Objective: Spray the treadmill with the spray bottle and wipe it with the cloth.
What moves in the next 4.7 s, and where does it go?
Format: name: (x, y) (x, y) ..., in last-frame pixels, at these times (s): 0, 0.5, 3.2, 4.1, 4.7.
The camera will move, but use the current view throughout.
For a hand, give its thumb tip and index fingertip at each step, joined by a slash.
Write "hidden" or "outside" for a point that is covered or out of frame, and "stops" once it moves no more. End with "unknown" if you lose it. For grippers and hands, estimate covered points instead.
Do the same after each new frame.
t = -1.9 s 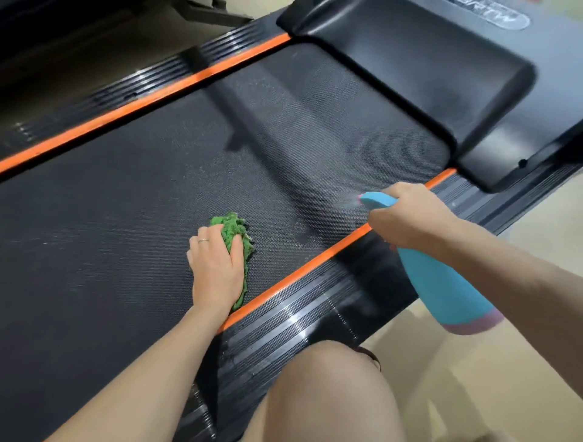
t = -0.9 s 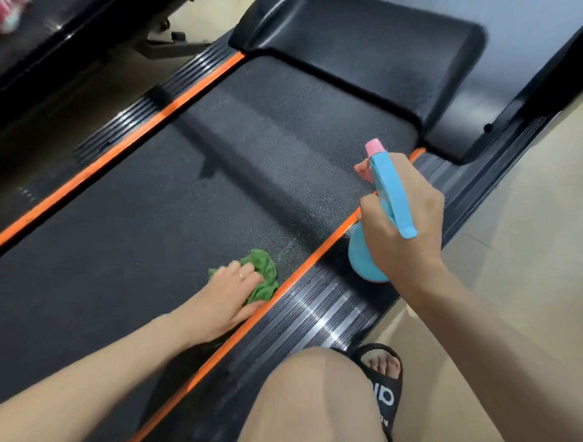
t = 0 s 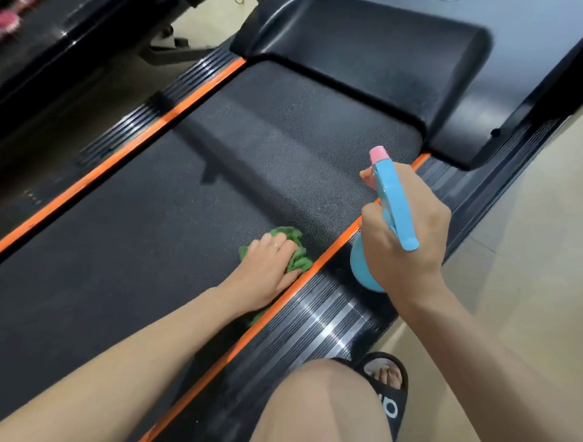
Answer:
blue spray bottle with pink nozzle: (381, 228) (377, 225) (382, 203) (473, 194) (453, 217)
green cloth: (284, 253) (257, 275) (336, 196) (326, 222) (320, 223)
left hand: (302, 268)/(292, 257) (267, 292)/(256, 283) (349, 201)/(338, 194) (335, 228)/(322, 225) (332, 224)/(320, 223)
right hand: (382, 207)/(369, 179) (377, 208)/(365, 183) (376, 180)/(363, 158) (450, 140)/(448, 142) (409, 161)/(405, 162)

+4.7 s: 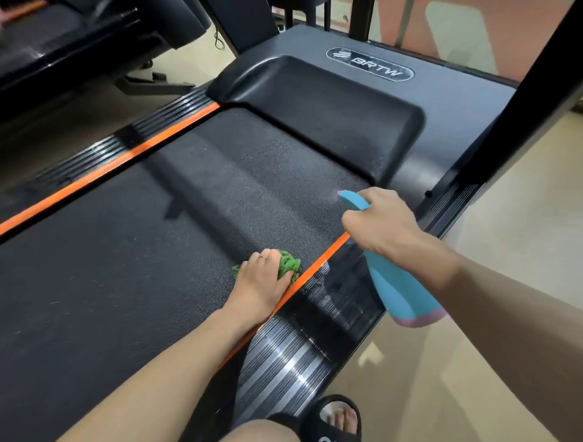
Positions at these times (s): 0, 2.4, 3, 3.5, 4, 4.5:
blue spray bottle with pink nozzle: (392, 269) (388, 222) (387, 220) (388, 215) (385, 222) (535, 322)
green cloth: (279, 266) (331, 218) (307, 181) (335, 177) (327, 226) (450, 263)
left hand: (290, 267)/(279, 265) (339, 229)/(332, 218) (312, 175)/(301, 170) (340, 167)/(330, 163) (336, 230)/(325, 230) (489, 223)/(472, 236)
right hand: (354, 217)/(352, 217) (389, 203)/(385, 183) (385, 201)/(381, 179) (384, 201)/(380, 179) (385, 204)/(378, 187) (563, 267)/(552, 249)

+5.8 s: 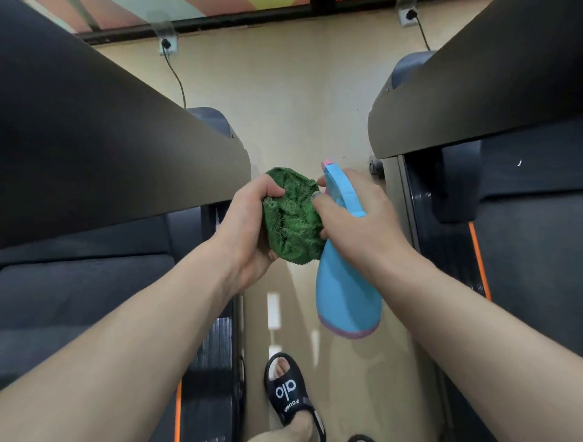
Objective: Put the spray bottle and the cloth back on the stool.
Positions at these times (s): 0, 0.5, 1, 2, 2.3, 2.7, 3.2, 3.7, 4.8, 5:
blue spray bottle with pink nozzle: (344, 262) (343, 121) outside outside outside outside outside outside outside outside
green cloth: (293, 217) (286, 107) outside outside outside outside outside outside outside outside
left hand: (285, 194)/(308, 188) (268, 89)/(289, 83) outside outside outside outside outside outside outside outside
right hand: (318, 191)/(320, 194) (323, 68)/(313, 53) outside outside outside outside outside outside outside outside

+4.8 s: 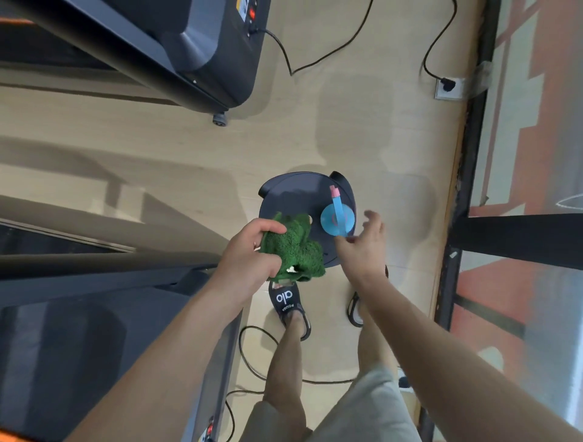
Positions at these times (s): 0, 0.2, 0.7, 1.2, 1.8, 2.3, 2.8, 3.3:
green cloth: (291, 248) (294, 251) (299, 268) (302, 279) (287, 290) (294, 303) (299, 328) (287, 291)
left hand: (273, 271)/(289, 232) (274, 267)/(287, 237) (263, 291)/(275, 249) (259, 284)/(264, 265) (253, 280)/(238, 272) (259, 261)/(268, 255) (289, 331)/(290, 316) (265, 285)/(270, 280)
right hand: (339, 237)/(359, 214) (324, 249)/(329, 246) (338, 285)/(343, 238) (341, 300)/(344, 253) (329, 289)/(337, 285) (342, 267)/(343, 275) (324, 341)/(321, 301) (306, 295)/(310, 291)

